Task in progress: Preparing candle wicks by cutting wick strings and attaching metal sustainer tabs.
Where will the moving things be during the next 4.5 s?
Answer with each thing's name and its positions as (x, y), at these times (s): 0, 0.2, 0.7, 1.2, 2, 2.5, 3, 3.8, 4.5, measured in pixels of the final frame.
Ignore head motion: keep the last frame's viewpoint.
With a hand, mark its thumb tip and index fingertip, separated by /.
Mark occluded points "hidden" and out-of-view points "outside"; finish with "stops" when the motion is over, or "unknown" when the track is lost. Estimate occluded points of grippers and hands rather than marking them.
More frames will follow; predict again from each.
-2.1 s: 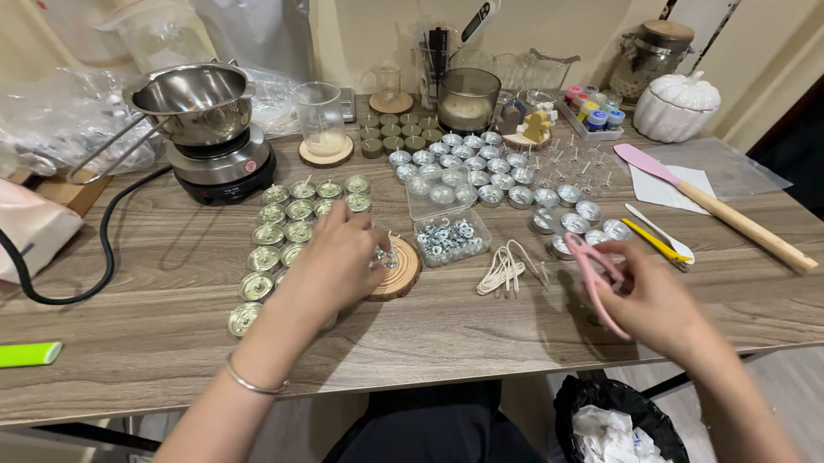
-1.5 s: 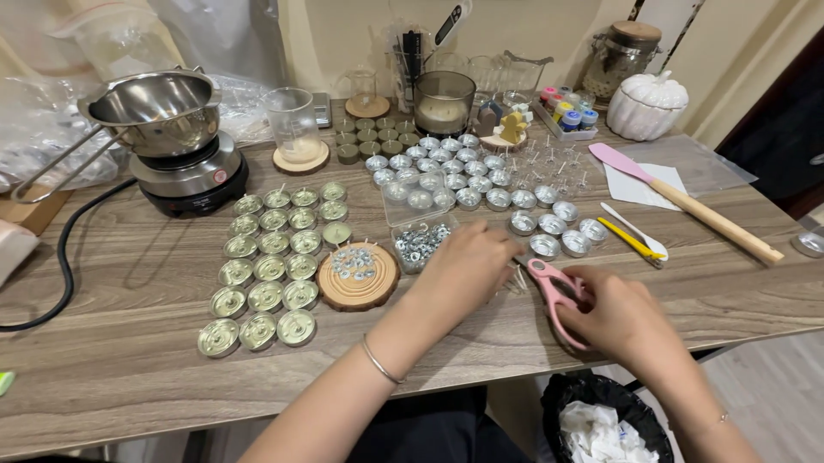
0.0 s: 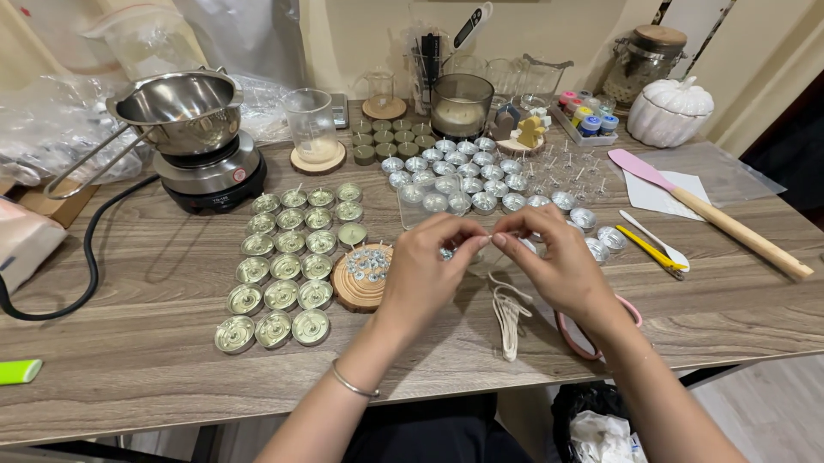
bundle of white wick string: (507, 319) (508, 318) (513, 311) (512, 294) (512, 289) (514, 288) (512, 287) (510, 288) (497, 301)
small metal sustainer tab: hidden hidden hidden hidden hidden (476, 206) (487, 206) (489, 211) (495, 212)
left hand: (484, 241)/(480, 236) (480, 238)/(477, 232) (474, 228)/(471, 219) (461, 219)/(452, 215) (447, 229)/(444, 229) (473, 200)/(474, 200) (484, 211)/(481, 203) (491, 219)/(486, 205) (495, 218)/(492, 202)
right hand: (498, 242)/(499, 233) (494, 237)/(490, 237) (489, 229)/(484, 227) (493, 215)/(491, 212) (496, 224)/(499, 218) (498, 217)/(499, 214) (502, 210)/(504, 206) (496, 212)/(500, 211) (504, 211)/(494, 213)

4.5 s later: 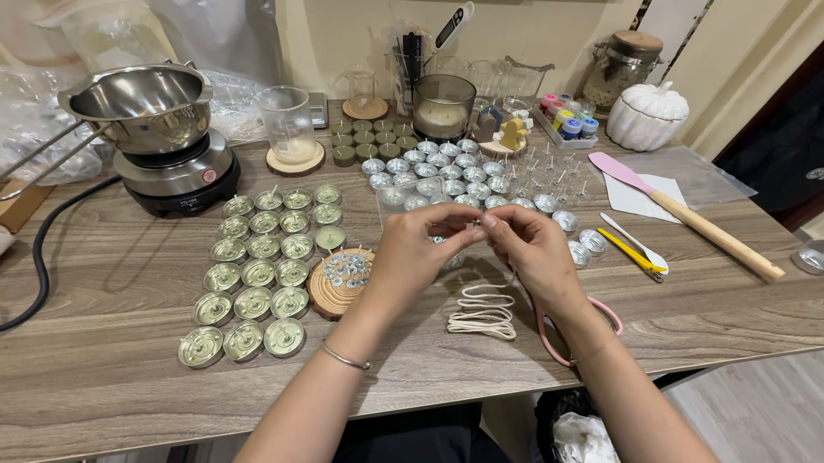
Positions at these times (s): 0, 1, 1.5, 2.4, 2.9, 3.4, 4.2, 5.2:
right hand: (489, 222)/(480, 224) (494, 221)/(482, 224) (497, 220)/(487, 221) (488, 223)/(487, 217) (477, 237)/(474, 215) (480, 232)/(485, 219) (489, 231)/(483, 218) (490, 228)/(476, 216)

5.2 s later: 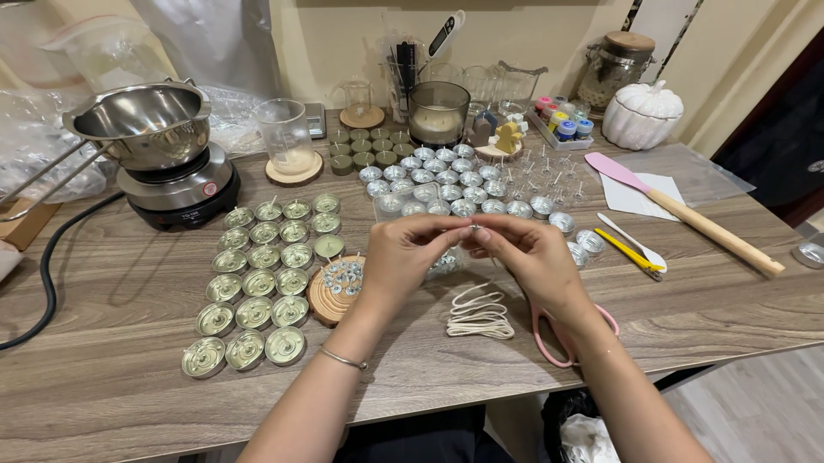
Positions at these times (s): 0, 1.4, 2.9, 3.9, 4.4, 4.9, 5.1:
pink-handled scissors: (538, 315) (469, 290) (478, 262) (526, 280) (489, 289) (503, 306) (503, 306)
bundle of white wick string: (479, 316) (454, 306) (459, 305) stops
small metal sustainer tab: (474, 228) (434, 202) (460, 214) hidden hidden hidden hidden
left hand: (463, 233)/(465, 222) (434, 205)/(435, 200) (461, 216)/(462, 211) (321, 288)/(319, 282) (397, 259)/(393, 246) (429, 252)/(421, 243) (437, 246)/(429, 237)
right hand: (483, 234)/(470, 223) (481, 314)/(460, 324) (481, 281)/(473, 290) (527, 301)/(555, 267) (480, 259)/(476, 238) (446, 245)/(449, 241) (450, 242)/(454, 238)

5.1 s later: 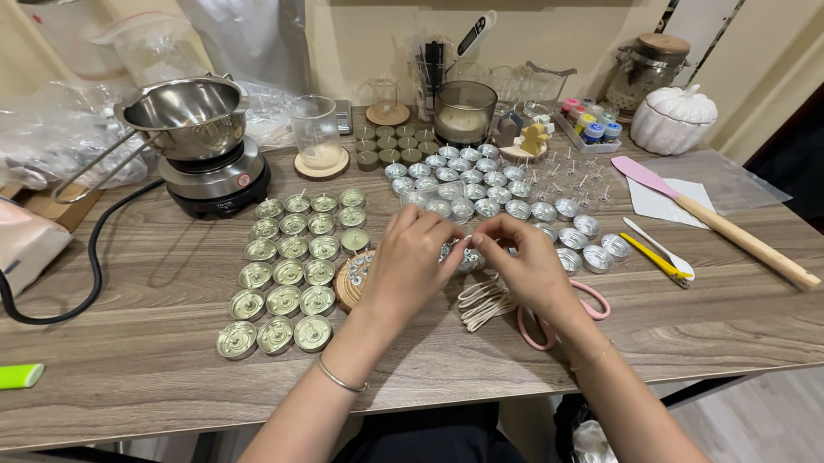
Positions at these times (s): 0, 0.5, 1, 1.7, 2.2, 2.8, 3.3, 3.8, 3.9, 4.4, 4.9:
left hand: (463, 245)/(455, 236) (466, 234)/(459, 228) (467, 239)/(464, 229) (445, 235)/(446, 237) (451, 231)/(452, 231) (480, 221)/(482, 223) (487, 231)/(488, 222) (493, 231)/(495, 221) (491, 229)/(492, 219) (495, 227)/(497, 216) (483, 226)/(485, 221)
right hand: (474, 242)/(478, 238) (477, 237)/(476, 236) (481, 235)/(480, 235) (498, 233)/(501, 234) (498, 234)/(502, 234) (499, 232)/(504, 225) (501, 229)/(505, 227) (504, 228)/(507, 225) (504, 228)/(507, 224) (507, 226)/(503, 223) (501, 232)/(498, 228)

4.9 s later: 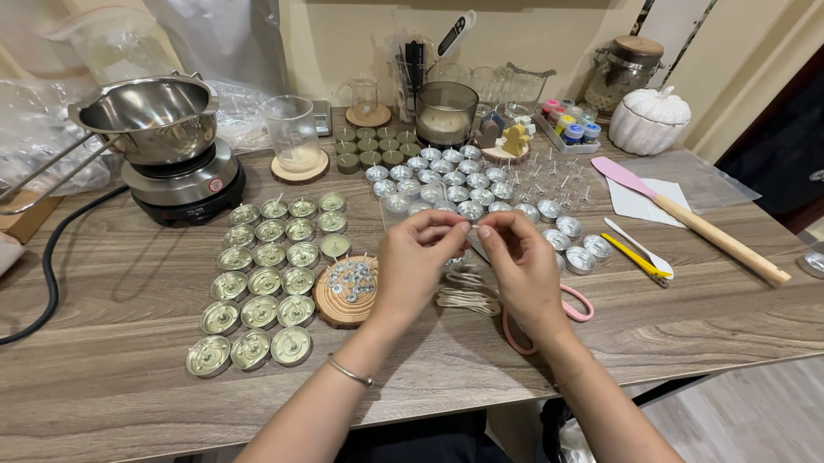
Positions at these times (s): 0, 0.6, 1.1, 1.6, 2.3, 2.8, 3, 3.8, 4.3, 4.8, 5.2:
bundle of white wick string: (467, 292) (467, 294) (467, 293) (470, 299) (471, 311) (476, 322) (472, 321) (471, 320) (473, 319) (470, 311) (469, 311)

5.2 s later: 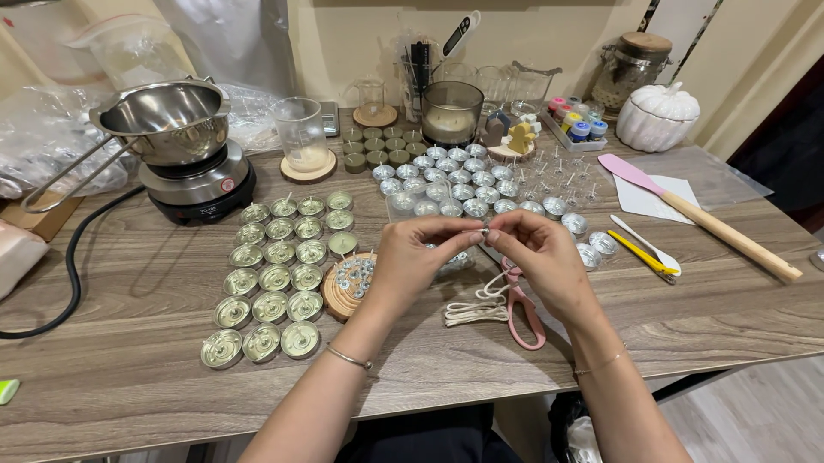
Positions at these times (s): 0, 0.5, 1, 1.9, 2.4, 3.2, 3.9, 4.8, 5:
pink-handled scissors: (516, 288) (516, 288) (516, 288) (556, 321) (484, 268) (484, 264) (527, 263) (518, 291) (518, 291)
bundle of white wick string: (476, 307) (477, 299) (476, 296) (476, 295) (458, 295) (459, 294) (459, 294) (476, 287) (478, 288)
small metal sustainer tab: (484, 231) (481, 234) (467, 230) (451, 208) (454, 211) (451, 203) hidden hidden hidden
left hand: (476, 238)/(477, 226) (475, 239)/(476, 230) (466, 233)/(467, 227) (453, 212)/(455, 208) (455, 215)/(457, 210) (450, 211)/(454, 203) (382, 278)/(376, 266) (424, 225)/(426, 226) (452, 229)/(451, 220)
right hand: (492, 237)/(488, 231) (487, 238)/(482, 232) (521, 245)/(530, 227) (539, 328)/(522, 321) (464, 285)/(470, 303) (463, 280)/(472, 297) (532, 297)/(559, 267) (471, 233)/(478, 231) (474, 236)/(480, 234)

